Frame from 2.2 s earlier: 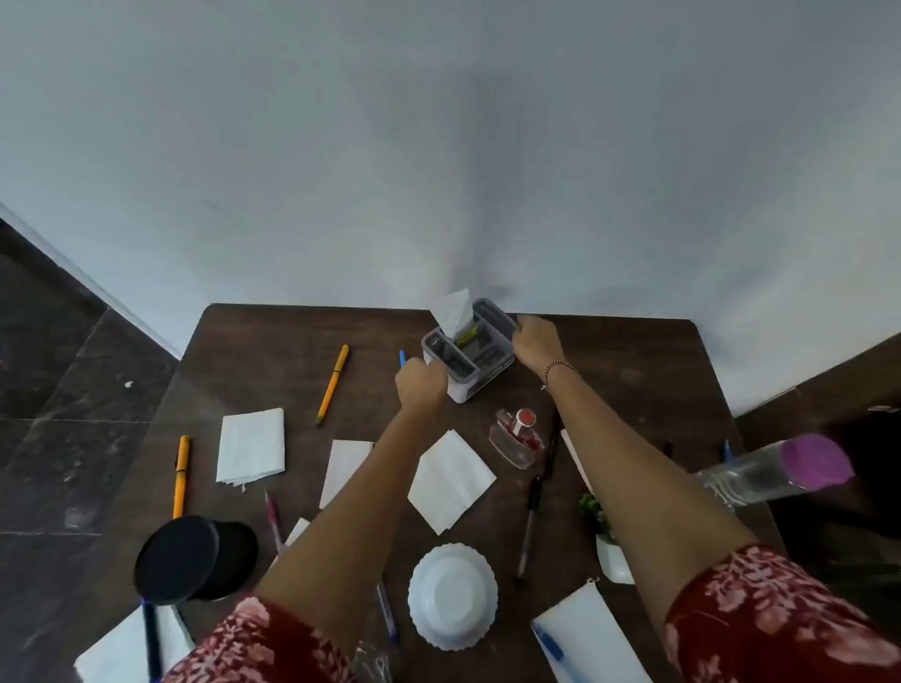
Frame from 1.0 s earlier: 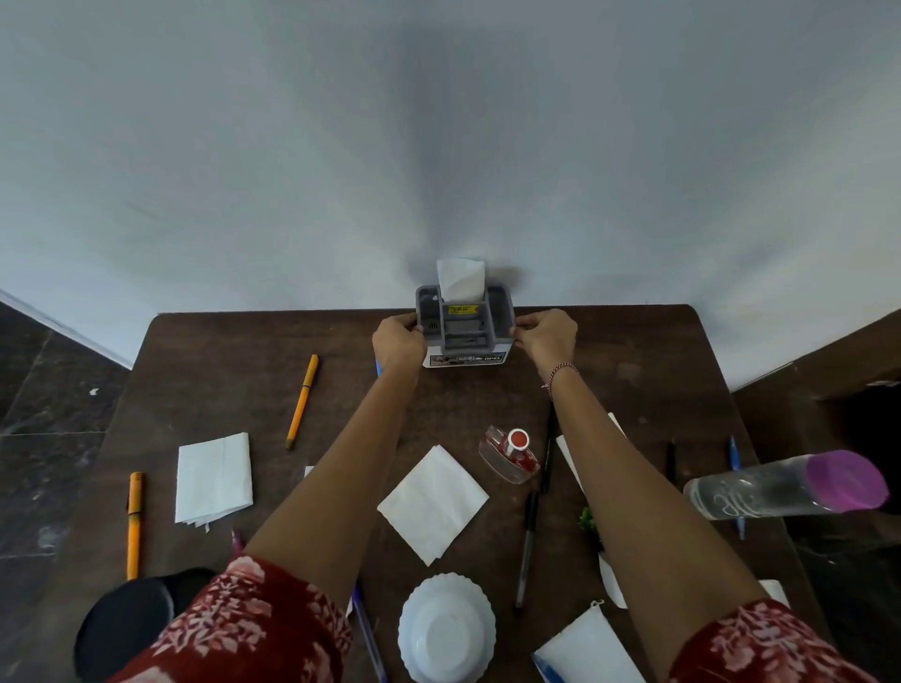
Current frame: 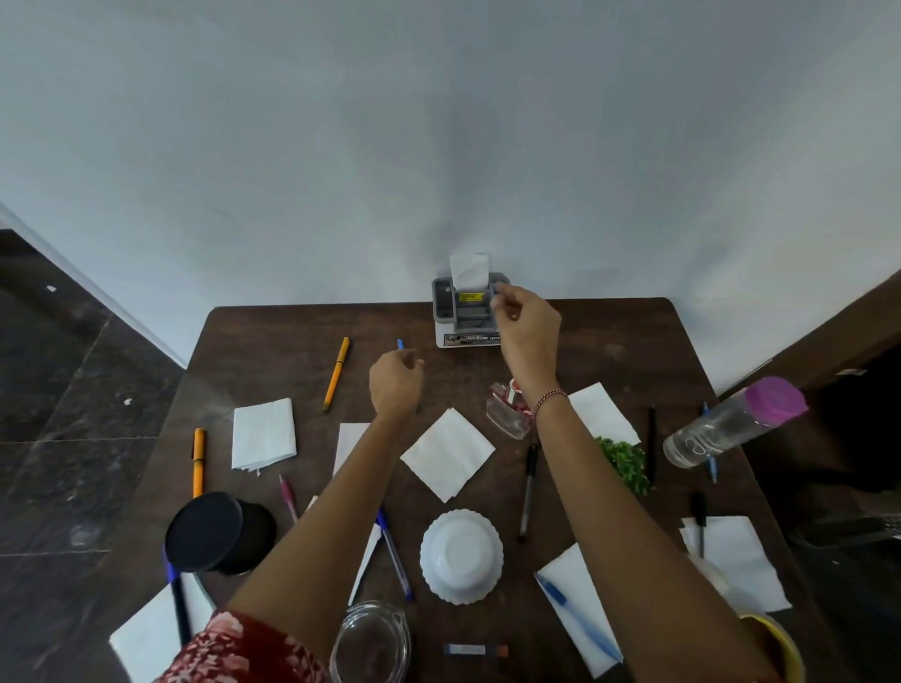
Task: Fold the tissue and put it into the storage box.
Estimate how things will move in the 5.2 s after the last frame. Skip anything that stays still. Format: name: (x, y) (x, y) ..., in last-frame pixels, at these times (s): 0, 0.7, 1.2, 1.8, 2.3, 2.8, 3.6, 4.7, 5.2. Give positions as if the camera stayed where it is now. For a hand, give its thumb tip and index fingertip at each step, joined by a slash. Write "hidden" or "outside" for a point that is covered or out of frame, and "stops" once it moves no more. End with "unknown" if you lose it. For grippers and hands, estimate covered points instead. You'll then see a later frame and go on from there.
white paper tissue: (448, 453) (448, 453) (448, 453) (454, 452) (438, 445) (443, 436) (453, 428) (475, 299) (479, 287)
left hand: (413, 357)/(407, 348) (412, 442)/(412, 440) (418, 435)/(413, 426) (439, 440)/(426, 431) (431, 426)/(425, 425) (433, 429)/(425, 418) (432, 412)/(435, 409) (465, 305)/(455, 302) (463, 287)/(460, 289)
right hand: (500, 295)/(500, 285) (483, 466)/(488, 450) (476, 479)/(502, 453) (468, 468)/(500, 449) (458, 432)/(468, 438) (464, 430)/(467, 419) (495, 415)/(474, 412) (468, 322)/(487, 296) (479, 288)/(485, 282)

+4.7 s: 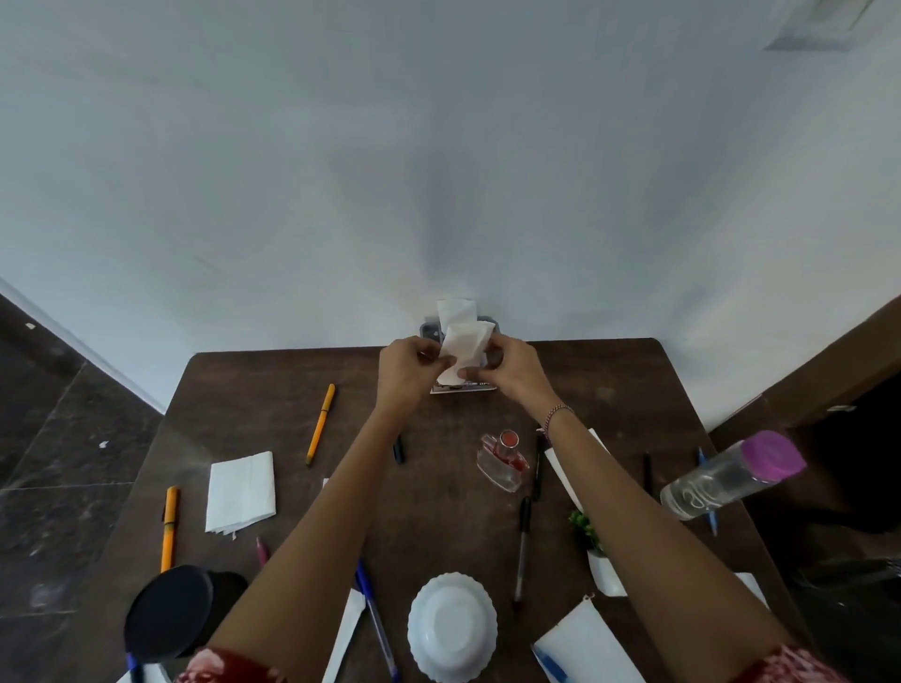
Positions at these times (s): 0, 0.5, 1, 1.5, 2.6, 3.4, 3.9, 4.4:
white paper tissue: (587, 648) (587, 648) (587, 648) (587, 648) (587, 648) (587, 648) (569, 651) (565, 635)
left hand: (452, 357)/(443, 353) (451, 334)/(448, 335) (455, 338)/(446, 338) (455, 338)/(448, 332) (459, 387)/(458, 381) (555, 601)/(548, 610) (569, 630)/(558, 614) (576, 629)/(565, 616)
right hand: (456, 375)/(475, 345) (467, 334)/(473, 328) (462, 345)/(469, 336) (471, 341)/(469, 336) (509, 386)/(508, 375) (597, 614)/(590, 589) outside/(596, 634) (598, 660)/(588, 622)

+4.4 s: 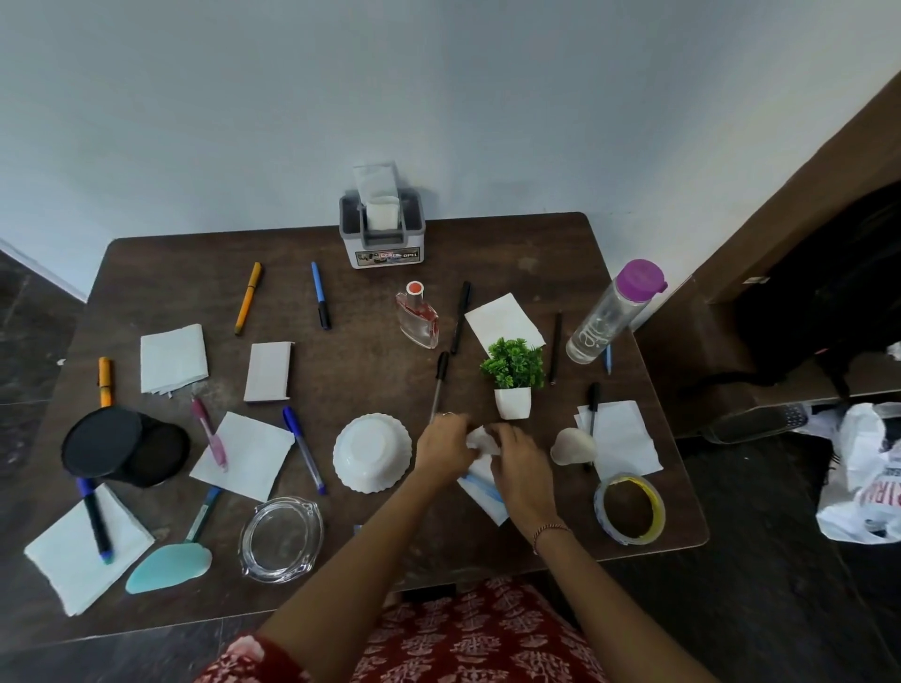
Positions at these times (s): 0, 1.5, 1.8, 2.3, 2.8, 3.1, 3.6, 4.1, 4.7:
white paper tissue: (484, 468) (419, 374) (401, 356) (375, 342) (359, 324) (352, 315) (348, 285) (366, 233) (396, 220)
left hand: (476, 445)/(469, 438) (383, 383)/(379, 370) (352, 361)/(354, 358) (339, 359)/(329, 346) (346, 347)/(356, 340) (333, 336)/(348, 336) (317, 293)/(327, 296) (335, 226)/(336, 201) (374, 210)/(366, 206)
right hand: (495, 467)/(488, 441) (439, 386)/(447, 371) (416, 361)/(426, 346) (380, 341)/(385, 303) (347, 362)/(342, 326) (337, 347)/(339, 321) (333, 291)/(371, 277) (360, 212)/(355, 207) (387, 206)/(394, 196)

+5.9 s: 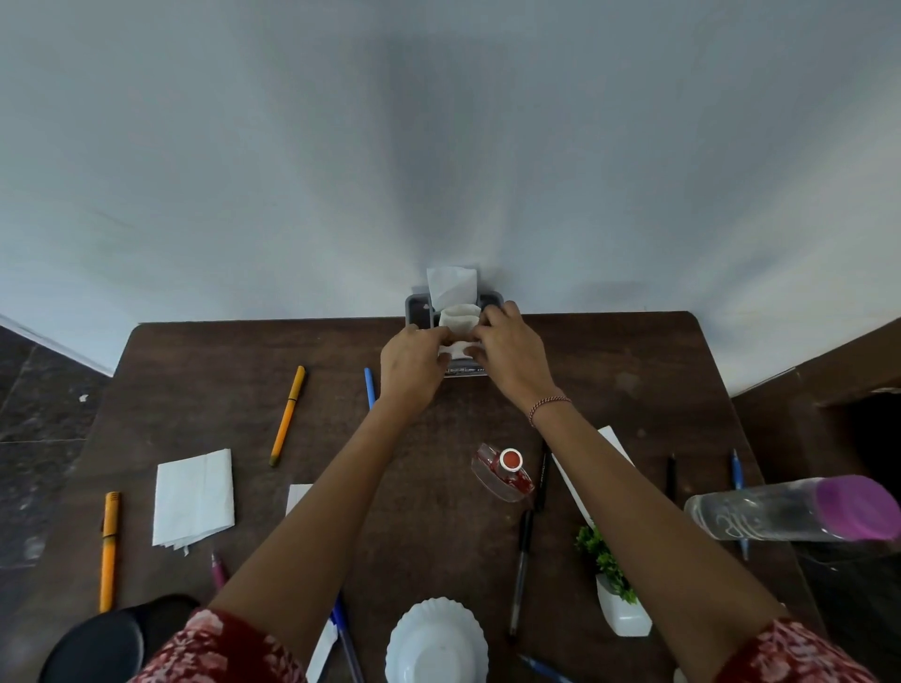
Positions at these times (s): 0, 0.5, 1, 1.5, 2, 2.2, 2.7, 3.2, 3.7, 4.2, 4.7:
white paper tissue: (194, 497) (194, 497) (194, 497) (194, 497) (194, 497) (200, 488) (201, 482) (247, 444) (324, 436) (358, 406) (407, 365)
left hand: (448, 344)/(452, 327) (382, 368)/(376, 341) (295, 452)/(287, 435) (240, 474)/(230, 469) (174, 492)/(141, 487) (176, 493)/(137, 491) (174, 491)/(162, 488) (231, 453)/(227, 446) (319, 456)/(313, 449) (358, 438)/(358, 430) (399, 384)/(392, 370)
right hand: (467, 346)/(475, 325) (447, 339)/(457, 310) (338, 457)/(335, 439) (292, 484)/(292, 465) (213, 489)/(224, 469) (212, 493)/(223, 470) (215, 488)/(221, 472) (236, 455)/(283, 421) (334, 439)/(347, 408) (356, 446)/(356, 408) (402, 383)/(438, 346)

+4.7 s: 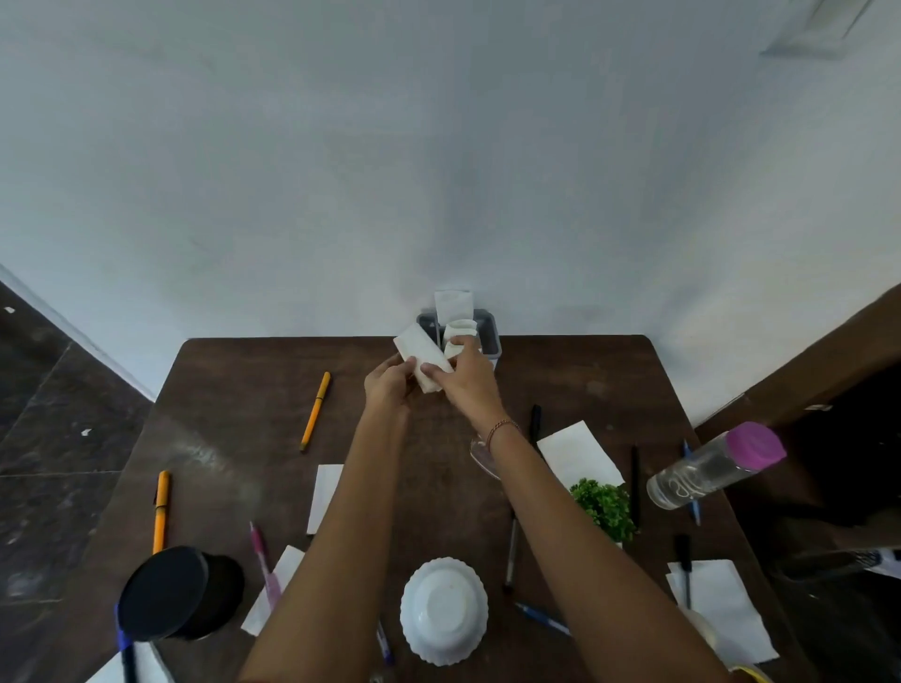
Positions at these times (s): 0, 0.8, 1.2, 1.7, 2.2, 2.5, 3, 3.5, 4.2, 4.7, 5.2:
white paper tissue: (424, 355) (503, 309) (497, 321) (492, 327) stops
white paper tissue: (579, 456) (579, 456) (579, 456) (579, 456) (579, 456) (579, 456) (579, 456) (580, 456) (585, 440) (590, 412) (567, 400)
left hand: (419, 366)/(411, 360) (480, 305)/(498, 315) (482, 302)/(499, 318) (487, 299)/(498, 318) (517, 319)/(524, 319) (560, 361)/(570, 361) (573, 429)/(558, 436) (568, 440)/(553, 448) (574, 434)/(566, 433) (579, 412)/(568, 407) (542, 410)/(523, 398)
right hand: (422, 363)/(448, 340) (501, 307)/(502, 314) (497, 308)/(497, 331) (496, 318)/(497, 339) (547, 323)/(548, 322) (586, 357)/(583, 357) (602, 427)/(602, 430) (582, 451)/(595, 425) (594, 431)/(595, 417) (601, 402)/(614, 382) (589, 401)/(591, 395)

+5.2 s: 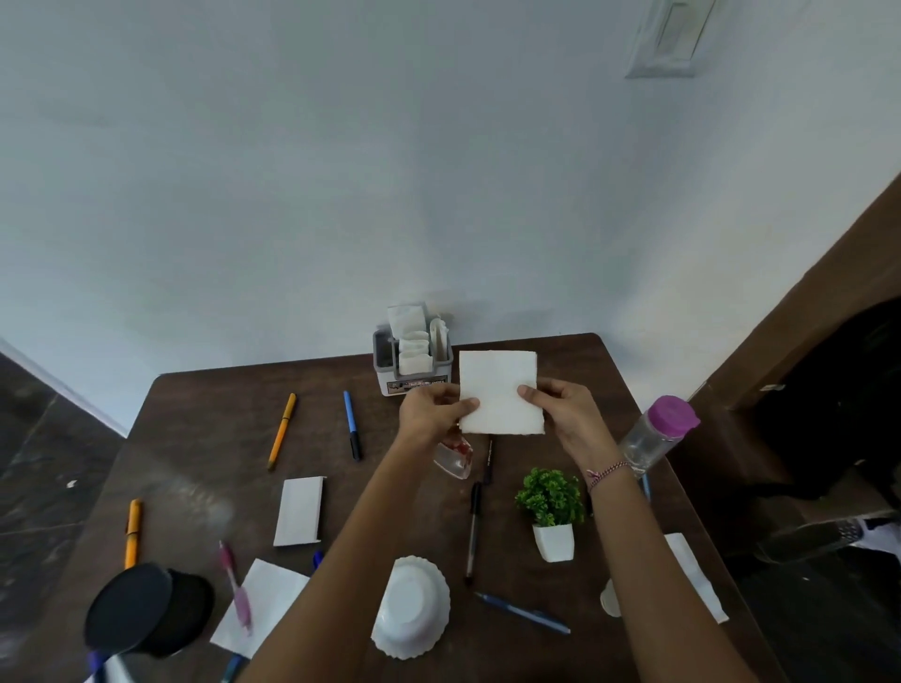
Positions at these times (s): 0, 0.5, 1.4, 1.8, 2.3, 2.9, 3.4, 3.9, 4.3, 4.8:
white paper tissue: (500, 391) (460, 405) (426, 374) (402, 342) (392, 338) (383, 345) stops
left hand: (476, 402)/(462, 395) (425, 403)/(435, 394) (381, 365)/(366, 354) (378, 337)/(391, 333) (365, 305)/(393, 328) (358, 303)/(384, 327) (357, 320)/(368, 332) (322, 407)/(334, 414) (285, 474)/(302, 474) (210, 590)/(238, 572)
right hand: (517, 390)/(520, 384) (488, 395)/(472, 391) (427, 362)/(447, 340) (397, 334)/(392, 333) (388, 322)/(379, 327) (382, 312)/(368, 330) (388, 313)/(368, 334) (350, 399)/(332, 415) (322, 462)/(310, 466) (263, 578)/(253, 573)

